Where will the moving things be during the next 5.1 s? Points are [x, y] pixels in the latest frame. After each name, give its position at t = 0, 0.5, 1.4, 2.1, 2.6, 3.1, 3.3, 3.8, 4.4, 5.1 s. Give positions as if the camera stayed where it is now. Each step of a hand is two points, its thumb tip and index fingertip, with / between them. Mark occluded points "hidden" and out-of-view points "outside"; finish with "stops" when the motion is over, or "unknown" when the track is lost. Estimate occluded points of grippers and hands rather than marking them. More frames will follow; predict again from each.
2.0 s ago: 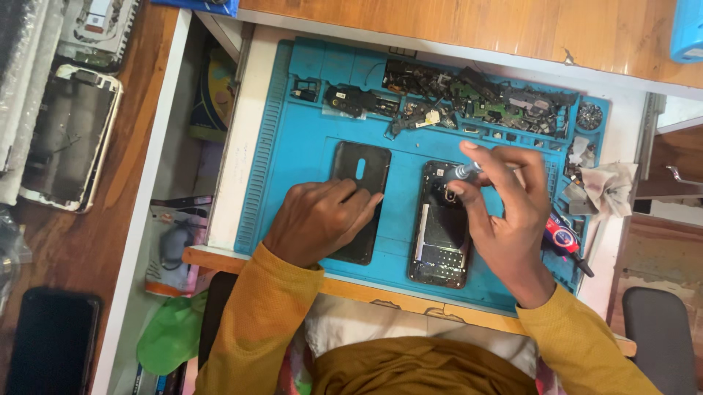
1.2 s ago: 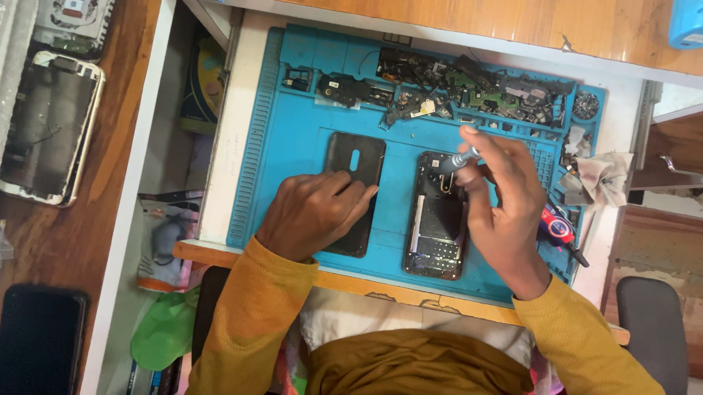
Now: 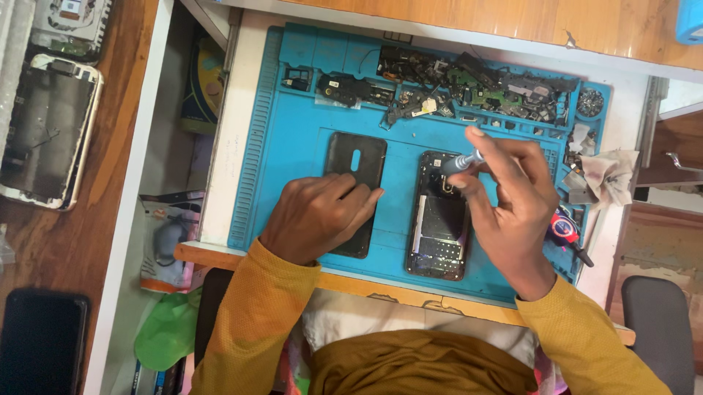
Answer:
silver-blue precision screwdriver: [462, 162] [483, 154] [533, 128] [504, 143] [505, 143] [507, 144] [511, 142] [514, 138] [515, 140] [512, 144]
left hand: [376, 195]/[352, 206] [389, 202]/[363, 212] [362, 197]/[337, 206] [358, 187]/[335, 202] stops
right hand: [459, 168]/[473, 130] [461, 168]/[512, 118] [516, 135]/[570, 93] [499, 146]/[512, 115] [523, 145]/[517, 115] [510, 147]/[517, 119] [503, 143]/[520, 113] [509, 145]/[531, 111] [525, 142]/[537, 110] [525, 147]/[534, 113]

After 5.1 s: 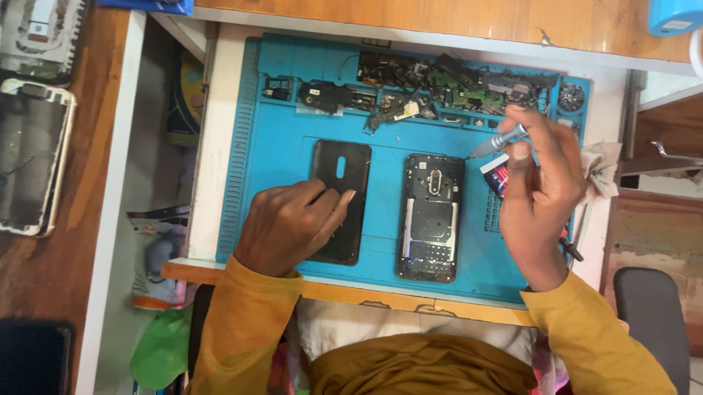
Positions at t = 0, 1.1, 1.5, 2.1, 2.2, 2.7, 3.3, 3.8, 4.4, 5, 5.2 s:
silver-blue precision screwdriver: [495, 144] [498, 140] [498, 139] [498, 141] [496, 141] [497, 139] [498, 138] [496, 137] [500, 136] [508, 135] [508, 133]
left hand: [347, 195]/[323, 212] [348, 194]/[324, 211] [348, 195]/[324, 210] [348, 196]/[324, 211] [348, 196]/[324, 211] [347, 195]/[323, 211] [348, 194]/[324, 211] [349, 194]/[323, 211] [351, 196]/[325, 213] [354, 197]/[330, 214] [369, 208]/[340, 224]
right hand: [508, 147]/[514, 112] [507, 145]/[520, 107] [503, 144]/[519, 107] [489, 147]/[511, 110] [500, 146]/[510, 111] [505, 139]/[512, 105] [500, 144]/[514, 110] [505, 139]/[511, 110] [496, 141]/[519, 101] [495, 142]/[541, 102] [494, 140]/[540, 101]

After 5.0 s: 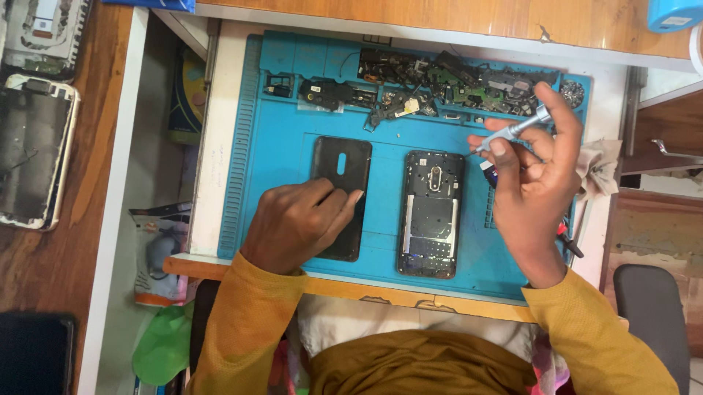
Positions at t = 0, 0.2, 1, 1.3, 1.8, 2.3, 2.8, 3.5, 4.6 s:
silver-blue precision screwdriver: [509, 133] [509, 131] [533, 132] [533, 133] [527, 131] [521, 133] [521, 134] [533, 132] [536, 130]
left hand: [355, 195]/[331, 211] [370, 206]/[341, 221] [457, 171]/[462, 160] [467, 160]/[463, 154] [460, 159]/[457, 150] [463, 160]/[458, 149] [463, 160]/[456, 153] [458, 165]/[450, 164] [452, 159]/[463, 158]
right hand: [496, 140]/[541, 99] [495, 138]/[541, 99] [516, 136]/[569, 105] [514, 138]/[565, 98] [510, 136]/[558, 99] [504, 138]/[551, 102] [507, 139]/[555, 103] [516, 138]/[567, 104] [521, 133]/[573, 100]

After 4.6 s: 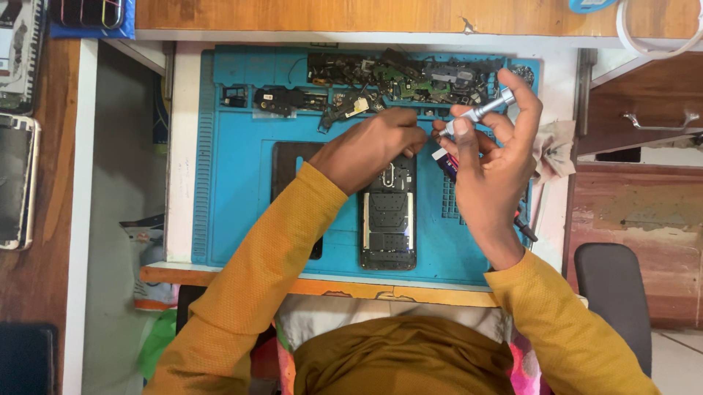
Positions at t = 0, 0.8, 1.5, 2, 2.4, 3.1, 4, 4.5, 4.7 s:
silver-blue precision screwdriver: [472, 116] [448, 121] [425, 134] [426, 136] [425, 137] [441, 125] [448, 121] [466, 115] [459, 116]
left hand: [405, 151]/[415, 149] [402, 149]/[404, 141] [400, 149]/[403, 141] [400, 149]/[402, 142] [401, 151]/[401, 141] [402, 152]/[401, 142] [405, 150]/[405, 142] stops
right hand: [457, 121]/[504, 83] [435, 127]/[472, 86] [446, 134]/[427, 94] [454, 136]/[432, 98] [432, 135]/[424, 103] [433, 130]/[462, 84] [437, 127]/[473, 83] [454, 117]/[497, 76] [449, 119]/[493, 77]

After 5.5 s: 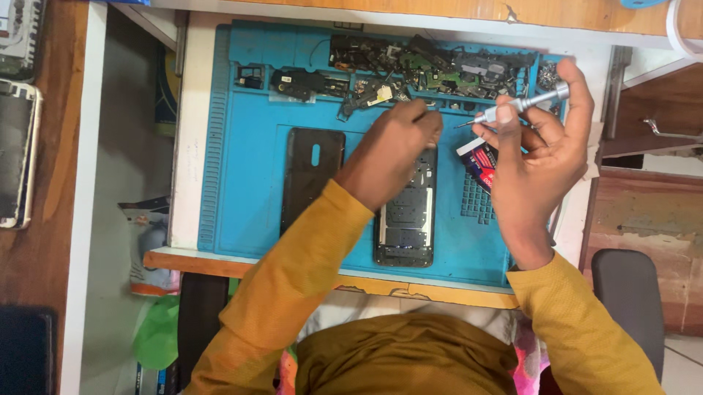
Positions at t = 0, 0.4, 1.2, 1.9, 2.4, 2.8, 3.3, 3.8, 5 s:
silver-blue precision screwdriver: [514, 108] [512, 108] [501, 111] [499, 111] [499, 111] [490, 113] [503, 109] [507, 108] [509, 108]
left hand: [407, 152]/[432, 137] [418, 147]/[432, 142] [419, 139]/[433, 131] [427, 144]/[425, 140] [431, 145]/[428, 137] [428, 154]/[427, 143] [429, 151]/[422, 150] [420, 147]/[420, 140] [419, 150]/[432, 140]
right hand: [503, 108]/[563, 63] [502, 108]/[560, 65] [491, 114]/[542, 74] [490, 113]/[541, 73] [490, 112]/[541, 73] [481, 117]/[531, 73] [488, 113]/[543, 74] [494, 112]/[551, 73] [499, 111]/[553, 73]

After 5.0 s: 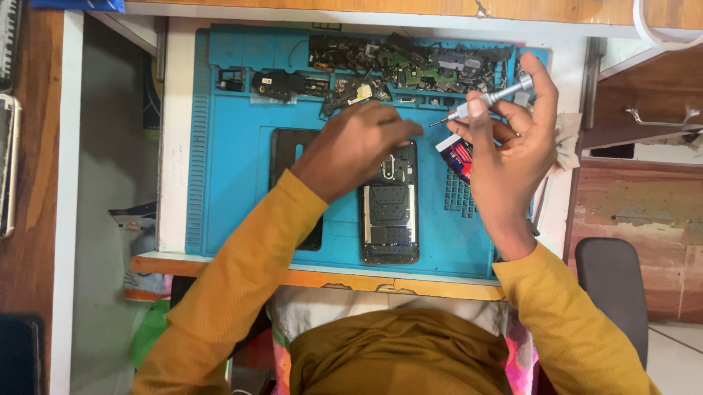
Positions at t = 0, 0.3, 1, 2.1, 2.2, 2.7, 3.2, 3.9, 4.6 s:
silver-blue precision screwdriver: [484, 101] [482, 101] [432, 114] [410, 132] [410, 128] [432, 119] [434, 112] [438, 113] [413, 126]
left hand: [400, 145]/[412, 135] [403, 175]/[402, 152] [390, 192]/[390, 162] [359, 178]/[365, 163] [354, 175]/[359, 159] [371, 180]/[366, 159] [373, 185]/[373, 172] stops
right hand: [475, 104]/[525, 65] [471, 102]/[522, 64] [414, 128]/[452, 78] [427, 130]/[424, 93] [428, 133]/[428, 94] [423, 128]/[461, 82] [422, 122]/[464, 72] [429, 125]/[472, 75] [409, 135]/[426, 87]

